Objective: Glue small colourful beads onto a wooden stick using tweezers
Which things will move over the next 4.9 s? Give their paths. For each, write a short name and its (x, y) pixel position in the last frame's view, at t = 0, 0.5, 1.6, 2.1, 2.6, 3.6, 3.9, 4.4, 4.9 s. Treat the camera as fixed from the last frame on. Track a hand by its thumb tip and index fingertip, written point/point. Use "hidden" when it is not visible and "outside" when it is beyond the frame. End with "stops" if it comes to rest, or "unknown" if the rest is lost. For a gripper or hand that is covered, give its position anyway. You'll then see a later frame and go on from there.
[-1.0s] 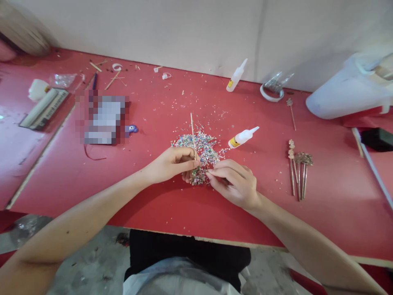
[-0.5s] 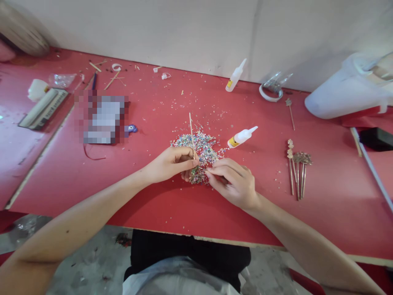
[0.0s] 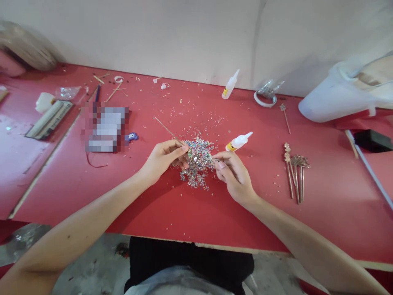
thin stick with ornamental head: (174, 137) (172, 137) (173, 137) (176, 140) (177, 143) (175, 143) (179, 147) (181, 154) (187, 162)
slim tweezers: (216, 164) (218, 165) hidden (217, 176) (219, 173) (218, 176) (222, 176) (226, 174) (230, 169)
left hand: (190, 147)/(187, 154) (183, 140)/(181, 148) (186, 143)/(182, 151) (193, 152)/(190, 157) (194, 155)/(191, 158) (194, 153)/(191, 157) (197, 158)/(194, 162) (198, 160)/(199, 171) (200, 167)/(196, 171)
right hand: (218, 163)/(213, 160) (218, 167)/(214, 165) (216, 183)/(210, 185) (211, 178)/(207, 177) (211, 173)/(212, 174) (209, 175)/(211, 175) (203, 179)/(207, 159) (210, 175)/(207, 157) (215, 171)/(208, 156)

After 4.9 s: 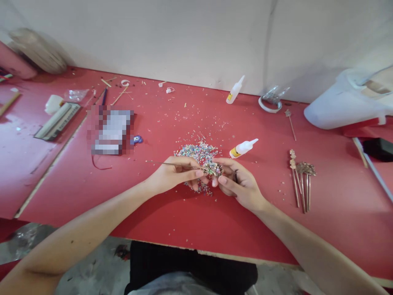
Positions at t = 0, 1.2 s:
thin stick with ornamental head: (192, 167) (178, 159)
slim tweezers: (235, 175) (219, 202)
left hand: (204, 173)/(201, 177) (184, 144)/(184, 151)
right hand: (220, 178)/(212, 162) (212, 183)/(196, 197)

